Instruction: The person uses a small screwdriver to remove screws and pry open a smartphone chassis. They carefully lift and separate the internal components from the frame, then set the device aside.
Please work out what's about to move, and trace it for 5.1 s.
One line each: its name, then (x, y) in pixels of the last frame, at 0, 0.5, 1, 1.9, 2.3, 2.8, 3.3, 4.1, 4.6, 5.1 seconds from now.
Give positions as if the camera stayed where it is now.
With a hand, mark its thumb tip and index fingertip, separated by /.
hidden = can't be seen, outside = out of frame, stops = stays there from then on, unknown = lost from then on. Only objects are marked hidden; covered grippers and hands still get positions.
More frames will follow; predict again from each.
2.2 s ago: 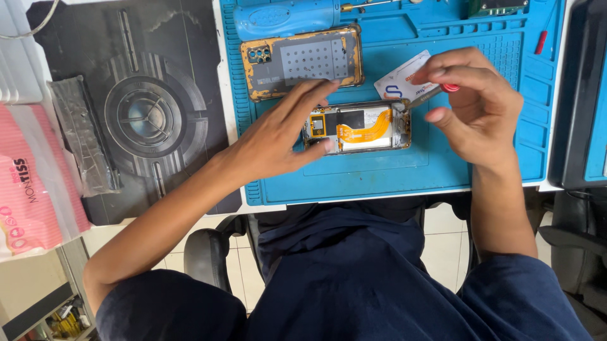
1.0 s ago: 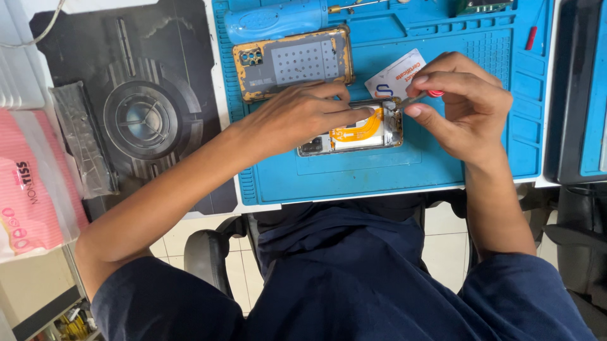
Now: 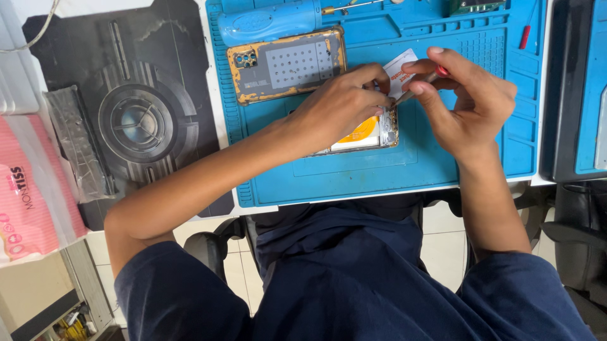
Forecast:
small silver screwdriver with red cap: (419, 87) (428, 83) (428, 82) (433, 73) (459, 60) (434, 76) (410, 108) (420, 106) (420, 103) (423, 100)
left hand: (385, 114)/(391, 106) (382, 121)/(389, 110) (381, 120)/(390, 108) (390, 118)/(393, 110) (381, 104)/(377, 101) (295, 72)/(287, 69) (284, 75)/(277, 67) (371, 99)/(370, 82) (378, 126)/(388, 108) (372, 127)/(382, 101)
right hand: (411, 79)/(434, 47) (423, 77)/(451, 43) (427, 74)/(451, 40) (447, 54)/(464, 32) (460, 46)/(482, 28) (438, 62)/(455, 39) (392, 133)/(404, 109) (419, 100)/(424, 88) (419, 98)/(419, 86) (432, 92)/(428, 78)

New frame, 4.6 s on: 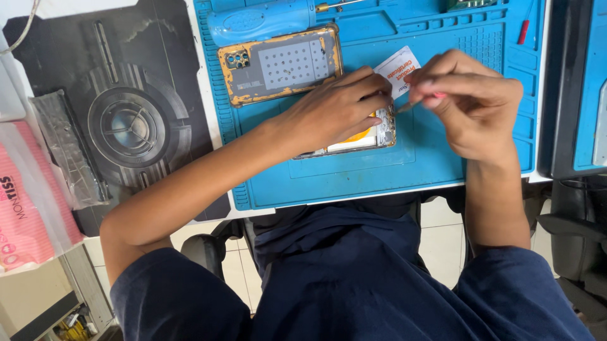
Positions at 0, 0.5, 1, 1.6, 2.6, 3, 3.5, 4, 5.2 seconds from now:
small silver screwdriver with red cap: (418, 101) (421, 98) (422, 96) (419, 99) (420, 104) (419, 104) (424, 96) (424, 92) (454, 78)
left hand: (375, 124)/(385, 105) (369, 125)/(379, 99) (369, 125)/(380, 103) (369, 124)/(378, 101) (369, 124)/(378, 102) (370, 125)/(377, 102) (376, 122)/(382, 111) (375, 129)/(387, 117) (370, 118)/(366, 113)
right hand: (417, 96)/(416, 84) (430, 90)/(426, 75) (436, 87)/(433, 70) (418, 117)/(423, 86) (418, 104)/(426, 87) (416, 104)/(423, 87) (423, 90)/(434, 70) (423, 81)/(435, 67) (470, 61)/(497, 37)

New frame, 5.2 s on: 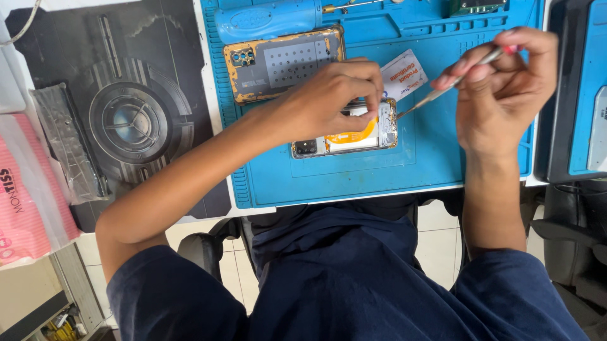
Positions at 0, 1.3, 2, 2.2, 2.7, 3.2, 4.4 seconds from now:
small silver screwdriver with red cap: (455, 81) (416, 120) (410, 114) stops
left hand: (372, 119)/(368, 114) (282, 64)/(279, 67) (354, 129)/(369, 92) (352, 133)/(369, 97) stops
right hand: (472, 65)/(498, 43) (418, 118)/(420, 106) (414, 126)/(410, 112) (411, 112)/(413, 104) (414, 109)/(415, 99) (421, 113)/(416, 102) (413, 112)/(415, 100)

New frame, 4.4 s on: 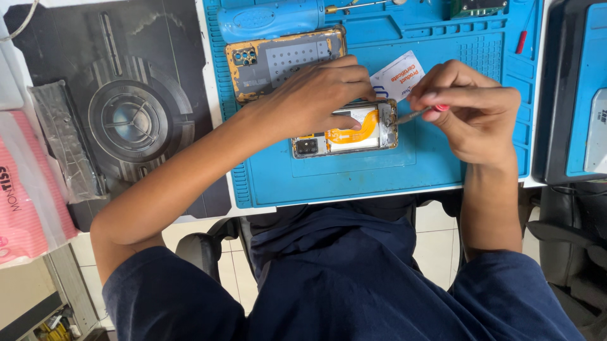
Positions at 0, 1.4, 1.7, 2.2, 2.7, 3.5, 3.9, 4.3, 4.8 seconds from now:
small silver screwdriver with red cap: (419, 114) (422, 92) (421, 88) (427, 84) (429, 84) (415, 114) stops
right hand: (418, 112)/(419, 100) (431, 78)/(436, 58) (431, 68)/(438, 51) (439, 64)/(445, 47) (434, 71)/(445, 58) (421, 109)/(426, 95) (417, 111)/(421, 100) (418, 112)/(418, 102) (412, 117)/(422, 100)

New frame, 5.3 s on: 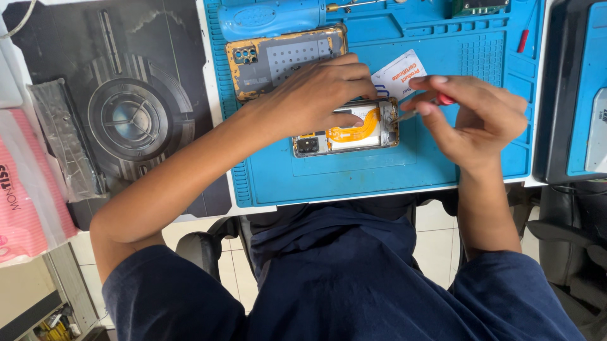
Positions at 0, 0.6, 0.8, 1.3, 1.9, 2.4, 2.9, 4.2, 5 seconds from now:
small silver screwdriver with red cap: (421, 109) (444, 85) (446, 85) (414, 115) (413, 123) (410, 126) (411, 126) (410, 128) (409, 139)
left hand: (357, 128)/(372, 99) (373, 136)/(375, 120) (372, 123)/(372, 114) (303, 66)/(301, 55) (289, 67)/(282, 60) (284, 65)/(277, 59) (283, 70)/(274, 61) (284, 74)/(272, 59) (287, 60)/(277, 56)
right hand: (419, 102)/(435, 79) (463, 66)/(484, 48) (468, 66)/(489, 48) (408, 109)/(416, 88) (400, 128)/(411, 105) (400, 130)/(415, 103) (402, 130)/(416, 103) (402, 136)/(416, 109) (399, 135)/(422, 123)

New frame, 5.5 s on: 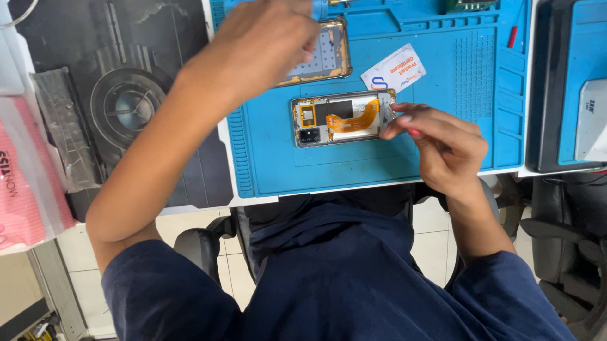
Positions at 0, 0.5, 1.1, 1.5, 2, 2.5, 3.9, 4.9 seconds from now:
small silver screwdriver with red cap: (403, 132) (414, 120) (412, 117) (413, 117) (417, 113) (416, 111) (419, 114) (446, 105)
left hand: (303, 54)/(303, 46) (349, 121)/(350, 94) (345, 123)/(348, 96) (346, 122)/(348, 96) (345, 123)/(347, 94) (346, 123)/(348, 94) (347, 121)/(348, 94) (379, 145)/(384, 134)
right hand: (409, 126)/(400, 120) (417, 118)/(418, 103) (417, 130)/(417, 106) (417, 119)/(415, 100) (423, 112)/(421, 97) (425, 108)/(430, 84) (421, 100)/(434, 80) (444, 106)/(483, 73)

